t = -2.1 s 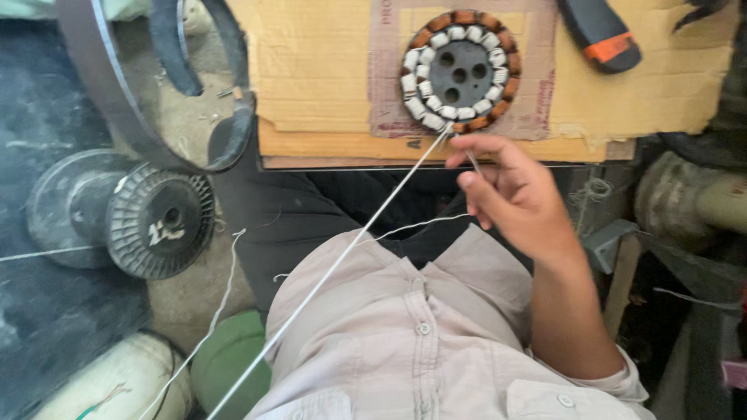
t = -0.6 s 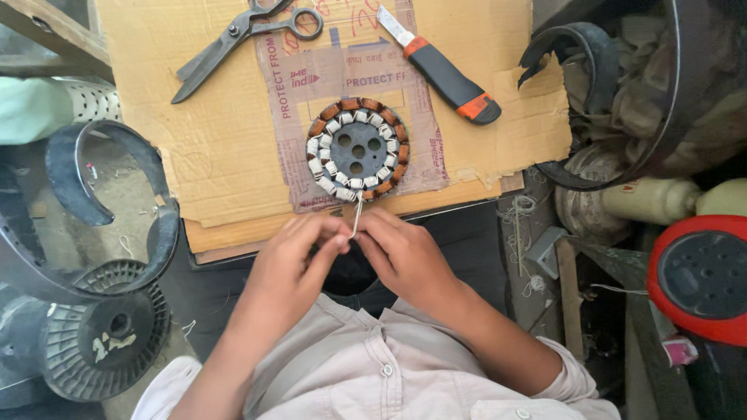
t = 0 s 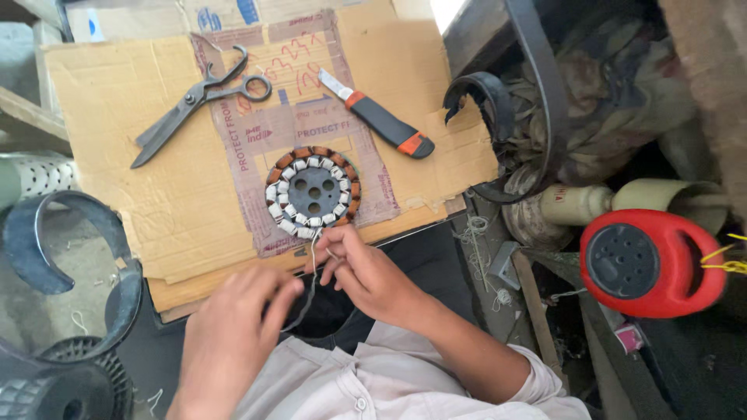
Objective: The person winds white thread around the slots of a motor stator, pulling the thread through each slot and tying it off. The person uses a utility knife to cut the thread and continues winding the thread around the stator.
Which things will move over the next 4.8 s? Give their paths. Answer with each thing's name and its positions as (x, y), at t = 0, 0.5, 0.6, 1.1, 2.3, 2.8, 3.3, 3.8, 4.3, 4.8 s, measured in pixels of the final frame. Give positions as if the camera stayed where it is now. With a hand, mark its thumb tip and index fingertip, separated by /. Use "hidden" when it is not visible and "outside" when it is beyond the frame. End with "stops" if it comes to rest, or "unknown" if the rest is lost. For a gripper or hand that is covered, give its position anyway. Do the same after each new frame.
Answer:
white thread: (313, 271) (318, 273) (317, 273) (310, 269) (322, 243) (321, 240) (316, 235) (324, 234) (298, 270) (328, 246)
left hand: (296, 296)/(286, 291) (310, 254)/(303, 245) (312, 258)/(307, 249) (311, 262)/(306, 254) (316, 262)/(308, 255) (316, 256)/(309, 249) (310, 251)/(306, 241) (302, 238)/(314, 224) (298, 222)/(310, 218) (311, 269)/(316, 266)
right hand: (338, 267)/(322, 245) (332, 266)/(325, 253) (328, 263)/(325, 247) outside/(424, 351) outside unknown

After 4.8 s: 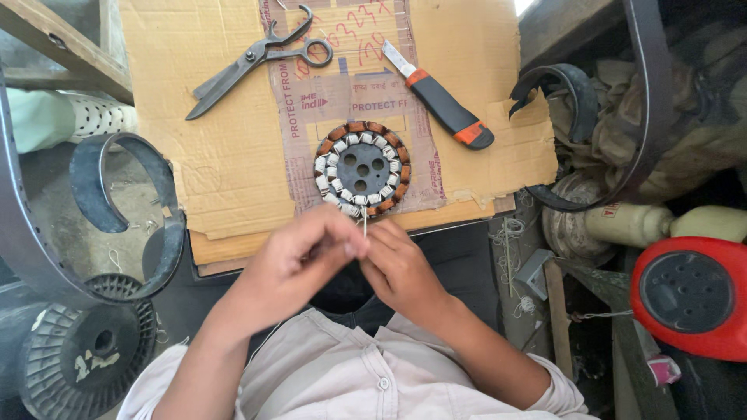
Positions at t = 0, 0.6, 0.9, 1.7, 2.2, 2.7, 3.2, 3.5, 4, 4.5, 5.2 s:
white thread: (365, 229) (348, 262) (339, 261) (358, 239) (354, 241) (356, 244) (357, 237) (359, 247) (360, 232) (355, 223) (351, 243)
left hand: (346, 250)/(352, 247) (326, 314)/(342, 291) (309, 314)/(319, 291) (349, 240)/(361, 216) (348, 239)/(356, 217) (350, 243)/(360, 218) (355, 228)/(361, 212) (365, 211)/(363, 199) (351, 245)/(339, 235) (340, 233)/(333, 216) (346, 266)/(361, 234)
right hand: (359, 256)/(350, 242) (358, 241)/(360, 233) (359, 238)/(364, 230) (361, 246)/(364, 236) (361, 247)/(364, 237) (361, 248)/(364, 238) (360, 253)/(362, 242) (363, 250)/(361, 241) (365, 247)/(366, 236) (365, 252)/(362, 240) (363, 245)/(358, 229)

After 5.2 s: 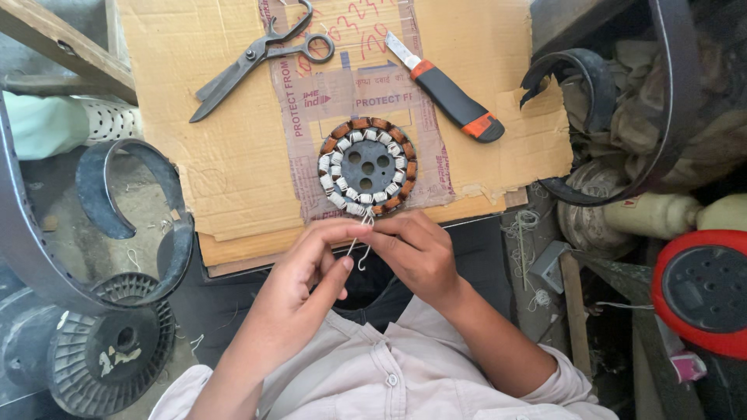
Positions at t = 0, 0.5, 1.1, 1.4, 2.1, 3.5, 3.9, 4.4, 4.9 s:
white thread: (355, 243) (355, 246) (358, 227) (360, 220) (367, 228) (358, 217) (361, 214) (353, 215) (349, 222)
left hand: (350, 267)/(365, 233) (338, 298)/(357, 265) (358, 239)/(338, 225) (352, 231)/(348, 221) (356, 241)/(360, 238) (343, 218)/(355, 215) (358, 216)/(356, 211) (361, 215)/(357, 210) (361, 217)/(352, 215)
right hand: (368, 244)/(362, 228) (374, 230)/(377, 223) (379, 236)/(374, 226) (374, 239)/(382, 232) (381, 227)/(379, 210) (382, 223)/(388, 216) (374, 210)/(384, 197) (371, 208)/(375, 186) (370, 215)/(373, 180)

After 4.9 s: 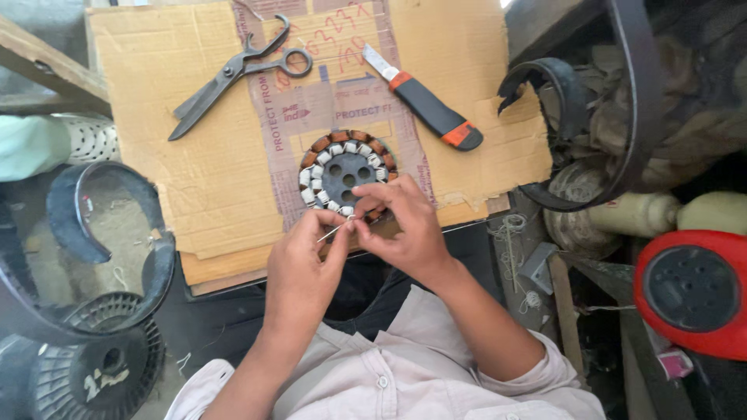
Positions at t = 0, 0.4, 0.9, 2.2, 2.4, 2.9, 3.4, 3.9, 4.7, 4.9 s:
left hand: (348, 225)/(340, 223) (344, 228)/(338, 219) (349, 233)/(341, 223) (340, 232)/(343, 228) (339, 234)/(339, 229) (333, 241)/(331, 231) (327, 239)/(339, 236) (339, 241)/(350, 227) (346, 234)/(345, 232) (346, 235)/(345, 234)
right hand: (357, 222)/(358, 187) (356, 223)/(367, 203) (356, 226)/(370, 208) (357, 236)/(362, 220) (360, 230)/(365, 218) (361, 220)/(370, 210) (364, 238)/(369, 228) (361, 242)/(360, 230) (358, 234)/(358, 219) (357, 234)/(360, 220)

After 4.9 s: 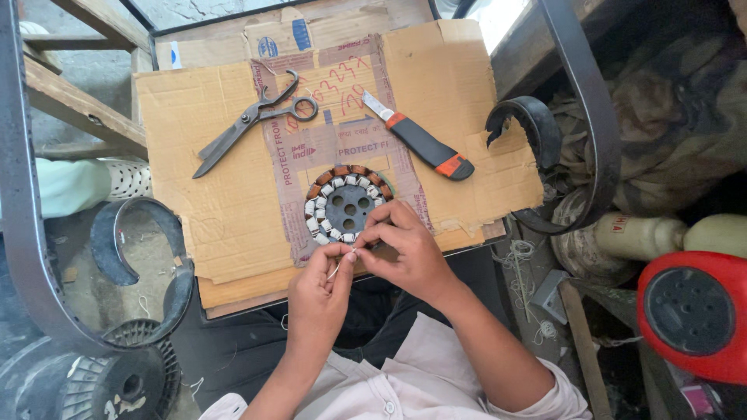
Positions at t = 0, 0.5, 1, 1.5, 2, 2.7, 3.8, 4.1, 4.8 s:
white thread: (341, 262) (339, 260) (353, 249) (341, 259) (338, 259) (344, 258) (353, 263) stops
left hand: (352, 257)/(351, 256) (350, 256)/(345, 255) (351, 260)/(347, 247) (351, 259)/(354, 255) (347, 259)/(349, 255) (343, 266)/(340, 259) (346, 248)/(342, 232) (345, 245)/(342, 234) (356, 256)/(354, 239)
right hand: (361, 255)/(364, 242) (361, 258)/(365, 247) (363, 257)/(367, 245) (366, 259)/(368, 246) (365, 254)/(367, 243) (368, 244)/(372, 234) (358, 265)/(363, 266) (356, 268)/(363, 268) (362, 268)/(368, 266)

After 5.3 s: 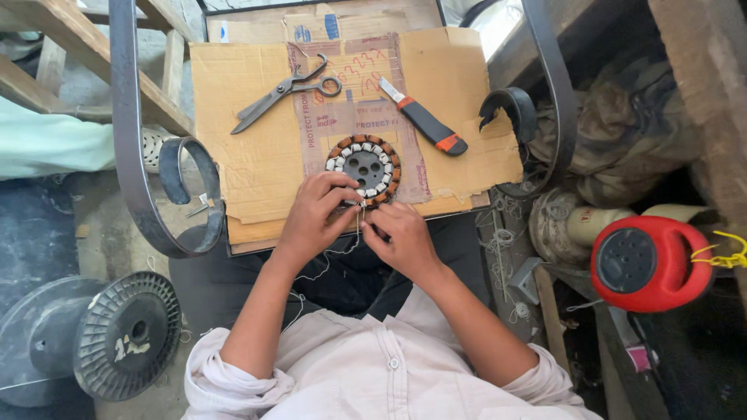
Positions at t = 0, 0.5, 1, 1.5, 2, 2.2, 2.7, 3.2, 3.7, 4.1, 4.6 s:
white thread: (354, 239) (353, 231) (359, 194) (323, 163) (300, 113) (308, 155) (305, 158) (304, 159) (306, 158) (306, 152) (306, 152)
black and orange utility knife: (424, 120) (424, 120) (424, 120) (436, 134) (433, 191) (423, 196) (401, 193) (397, 200) (395, 201) (417, 209) (412, 198)
round motor stator with copper coils: (363, 170) (373, 152) (366, 134) stops
left hand: (356, 211)/(354, 198) (353, 190)/(355, 180) (362, 204)/(355, 201) (323, 173)/(308, 148) (320, 156)/(319, 159) (360, 200)/(356, 199) (360, 195)/(361, 204) (358, 196)/(357, 205) (357, 201)/(356, 210) (308, 229)/(309, 233) (352, 211)/(351, 203)
right hand: (363, 225)/(372, 227) (353, 215)/(363, 219) (432, 148)/(444, 117) (451, 157)/(445, 135) (430, 200)/(431, 181) (426, 206)/(426, 186) (406, 205)/(412, 188) (402, 211)/(406, 194) (402, 210)/(405, 191) (420, 220)/(424, 206) (413, 209)/(417, 192)

